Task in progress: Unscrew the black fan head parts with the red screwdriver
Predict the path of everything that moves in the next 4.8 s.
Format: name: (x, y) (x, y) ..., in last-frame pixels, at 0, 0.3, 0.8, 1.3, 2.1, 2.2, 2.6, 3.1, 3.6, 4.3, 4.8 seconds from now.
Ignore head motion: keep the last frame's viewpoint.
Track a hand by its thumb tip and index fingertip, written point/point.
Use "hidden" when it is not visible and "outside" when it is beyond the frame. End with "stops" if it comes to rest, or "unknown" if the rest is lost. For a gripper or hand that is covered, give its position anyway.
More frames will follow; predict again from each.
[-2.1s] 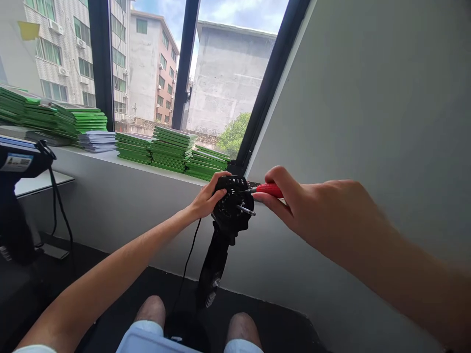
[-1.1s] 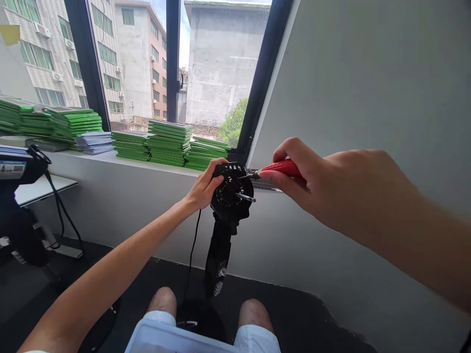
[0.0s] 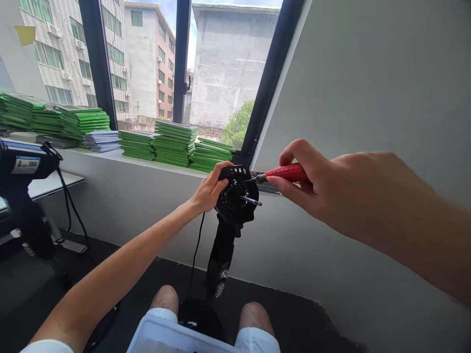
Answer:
red-handled screwdriver: (283, 174) (284, 173) (282, 176) (280, 176) (284, 176) (284, 177) (281, 179) (277, 172) (276, 178) (268, 174) (281, 176)
right hand: (275, 173)/(292, 172) (273, 172)/(293, 170) (271, 174)/(292, 170) (269, 178)/(286, 167) (267, 177)/(284, 171) (268, 177)/(280, 166) (268, 175)/(287, 173) (268, 173)/(287, 171) (267, 181)/(276, 169) (264, 176)/(261, 171) (268, 170)/(276, 164)

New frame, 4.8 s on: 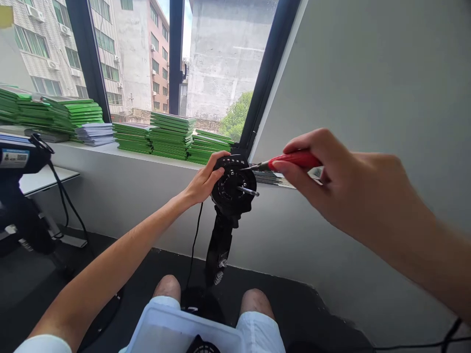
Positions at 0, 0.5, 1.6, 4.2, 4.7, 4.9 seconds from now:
red-handled screwdriver: (286, 162) hidden outside hidden hidden hidden
black round fan grille cover: (202, 346) outside outside stops
left hand: (222, 167)/(227, 152) outside outside (226, 189)/(229, 188) stops

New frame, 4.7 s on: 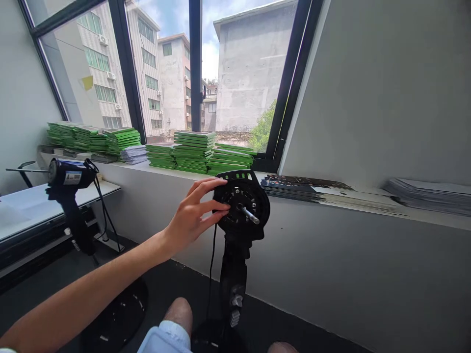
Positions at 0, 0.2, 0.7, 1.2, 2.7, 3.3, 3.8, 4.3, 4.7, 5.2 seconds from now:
red-handled screwdriver: hidden hidden (287, 260) (281, 241) (250, 213) (244, 217) (254, 210) (254, 208) (246, 215) (254, 213)
left hand: (226, 211)/(230, 209) (225, 211)/(228, 209) (226, 210)/(228, 205) (225, 207)/(230, 205) (221, 211)/(228, 206) (219, 212)/(226, 205) (218, 211)/(227, 204) (219, 202)/(226, 206) (214, 200)/(227, 206) (218, 198)/(227, 176)

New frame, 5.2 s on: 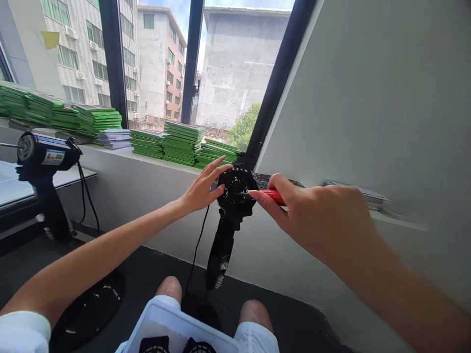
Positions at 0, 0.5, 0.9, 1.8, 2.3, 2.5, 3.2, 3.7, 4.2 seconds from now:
left hand: (224, 186)/(234, 169) (230, 185)/(230, 170) (228, 187)/(229, 172) (225, 192)/(229, 172) (224, 195)/(229, 192) (224, 194)/(228, 191) (224, 195)/(227, 190) (228, 202)/(230, 191) (230, 206)/(230, 191)

